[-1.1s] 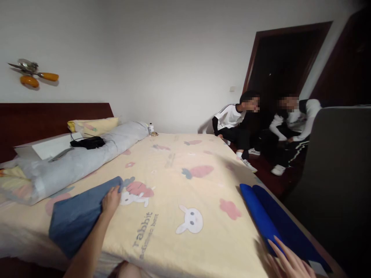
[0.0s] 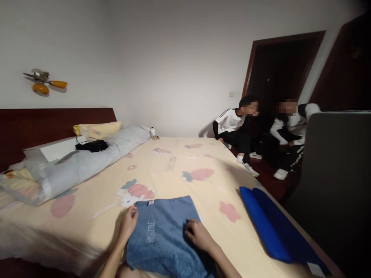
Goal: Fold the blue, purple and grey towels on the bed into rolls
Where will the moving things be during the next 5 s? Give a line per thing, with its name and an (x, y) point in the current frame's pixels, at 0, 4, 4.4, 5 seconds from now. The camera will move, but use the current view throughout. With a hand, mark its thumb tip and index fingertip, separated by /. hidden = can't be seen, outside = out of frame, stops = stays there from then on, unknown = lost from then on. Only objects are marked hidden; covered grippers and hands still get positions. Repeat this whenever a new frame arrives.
grey-blue towel with white lettering: (165, 236) (184, 218) (188, 223) (191, 227)
left hand: (139, 211)/(142, 211) (131, 200)/(130, 199) (131, 226)/(128, 234) (128, 222)/(127, 213)
right hand: (187, 232)/(186, 233) (236, 214)/(236, 208) unknown

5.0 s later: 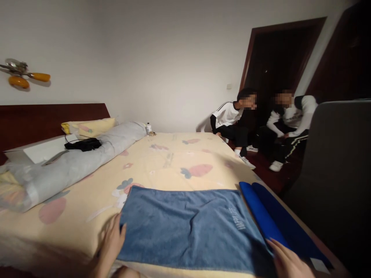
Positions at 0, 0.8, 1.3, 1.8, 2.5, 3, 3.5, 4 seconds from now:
grey-blue towel with white lettering: (190, 225) (186, 224) (186, 226) (184, 216) (183, 215) (185, 218) stops
left hand: (124, 224)/(123, 214) (145, 195)/(150, 193) (133, 195)/(138, 191) (139, 187)/(138, 184) (175, 194)/(175, 187) (143, 192)/(141, 186) (164, 224)/(161, 211) (125, 232)/(126, 219)
right hand: (261, 246)/(253, 233) (230, 194)/(226, 193) (234, 196)/(232, 200) (232, 192)/(227, 186) (185, 196)/(186, 188) (223, 195)/(226, 187) (201, 223)/(202, 209) (234, 233)/(236, 218)

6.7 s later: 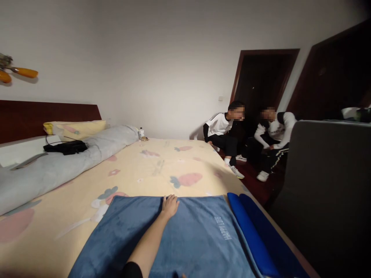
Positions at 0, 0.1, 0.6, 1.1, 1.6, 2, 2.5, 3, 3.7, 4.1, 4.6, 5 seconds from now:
grey-blue towel with white lettering: (171, 232) (170, 233) (166, 234) (157, 228) (164, 208) (166, 204) (167, 203) (168, 204) (170, 202) (169, 192) (169, 176) (167, 215)
left hand: (178, 202)/(178, 198) (176, 199)/(176, 197) (176, 194)/(174, 191) (155, 169)/(155, 169) (127, 162)/(129, 162) (129, 165)/(129, 161) (131, 166)/(130, 166) (130, 162)/(128, 166) (134, 161)/(129, 167) (142, 153)/(138, 157) unknown

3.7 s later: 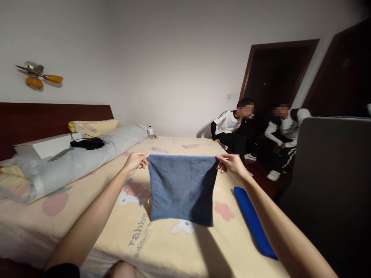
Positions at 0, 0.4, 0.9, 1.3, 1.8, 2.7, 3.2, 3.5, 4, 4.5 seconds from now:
grey-blue towel with white lettering: (182, 188) (180, 182) (180, 168) (178, 203) (180, 216) stops
left hand: (151, 154)/(147, 159) (156, 148)/(152, 151) unknown
right hand: (213, 156)/(217, 162) (206, 150)/(209, 155) (211, 167)/(210, 168) (211, 222)/(213, 229) (215, 246)/(216, 255) (195, 234)/(198, 219) (191, 212)/(194, 202) (188, 208)/(187, 199) (191, 198)/(193, 191) (180, 197)/(178, 190)

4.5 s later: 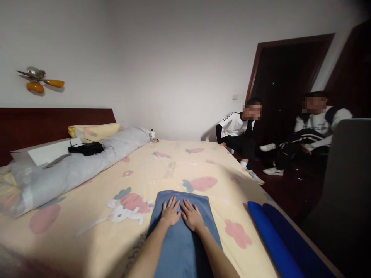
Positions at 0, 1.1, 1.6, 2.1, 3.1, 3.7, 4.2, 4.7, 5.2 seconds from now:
left hand: (179, 210)/(179, 200) (158, 272)/(164, 250) (135, 277)/(156, 264) (133, 275)/(144, 272) (164, 265)/(170, 243) (135, 268)/(148, 260) (142, 244)/(148, 231) (168, 270)/(177, 244) (141, 262)/(155, 249)
right hand: (183, 212)/(182, 202) (211, 275)/(204, 250) outside/(214, 277) outside (200, 270)/(196, 245) (223, 271)/(217, 263) (217, 242)/(215, 237) (196, 267)/(192, 243) (216, 257)/(211, 247)

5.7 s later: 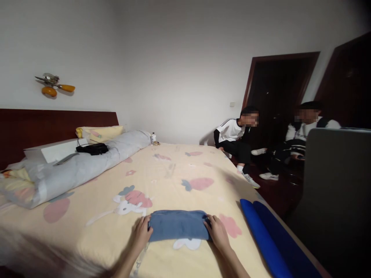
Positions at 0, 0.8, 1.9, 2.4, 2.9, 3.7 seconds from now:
grey-blue towel with white lettering: (179, 225) (179, 224) (176, 209) (177, 206) (196, 226) (266, 188)
left hand: (147, 227)/(151, 216) (150, 239)/(159, 223) (164, 219)/(167, 203) (158, 218)/(163, 203) unknown
right hand: (206, 219)/(205, 216) (208, 235)/(201, 221) (189, 216)/(188, 202) (200, 203)/(196, 200) (198, 200)/(195, 194) (279, 196)/(270, 186)

